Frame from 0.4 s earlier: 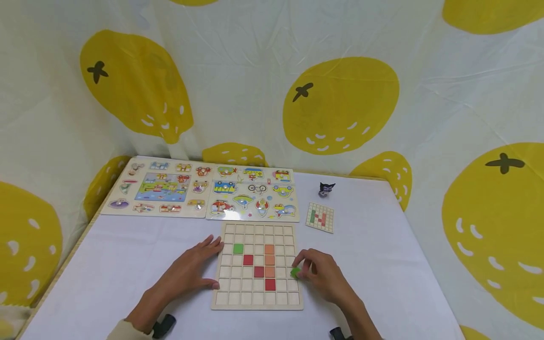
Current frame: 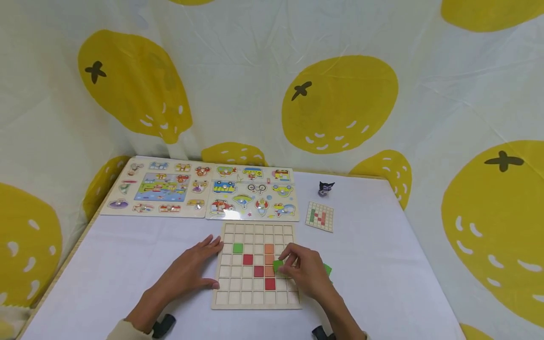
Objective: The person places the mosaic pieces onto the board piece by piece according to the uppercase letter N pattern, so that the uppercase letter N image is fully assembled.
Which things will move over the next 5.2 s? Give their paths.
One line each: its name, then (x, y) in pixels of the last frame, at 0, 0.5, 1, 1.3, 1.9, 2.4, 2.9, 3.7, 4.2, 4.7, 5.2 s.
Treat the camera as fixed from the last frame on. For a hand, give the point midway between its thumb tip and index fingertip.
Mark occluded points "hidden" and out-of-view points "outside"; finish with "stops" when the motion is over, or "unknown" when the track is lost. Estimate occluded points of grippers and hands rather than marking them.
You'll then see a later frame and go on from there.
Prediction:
green square mosaic tile: (278, 266) (251, 262) (242, 260) (239, 260) stops
green square mosaic tile: (327, 270) (327, 270) (327, 270) (327, 270) (327, 270) (327, 270) (327, 270) (326, 269) (318, 270) (288, 271) (257, 272)
right hand: (284, 267) (257, 262) (248, 260) (245, 260) (245, 260) (273, 261) (306, 266) (333, 273) (322, 269) (295, 271) (265, 274)

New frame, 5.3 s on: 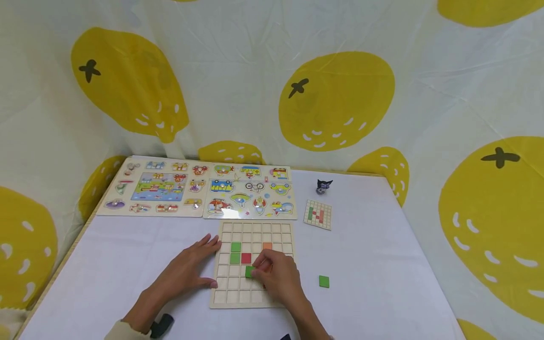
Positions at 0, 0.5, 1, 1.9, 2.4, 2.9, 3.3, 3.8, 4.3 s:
green square mosaic tile: (250, 272) (236, 272) stops
green square mosaic tile: (324, 281) (324, 281) (324, 281) (324, 281) (324, 281) (323, 280) (321, 281) (291, 282) (249, 280)
right hand: (257, 272) (245, 273) (240, 270) (285, 271) (327, 277) (330, 282) (328, 284) (298, 280) (257, 280)

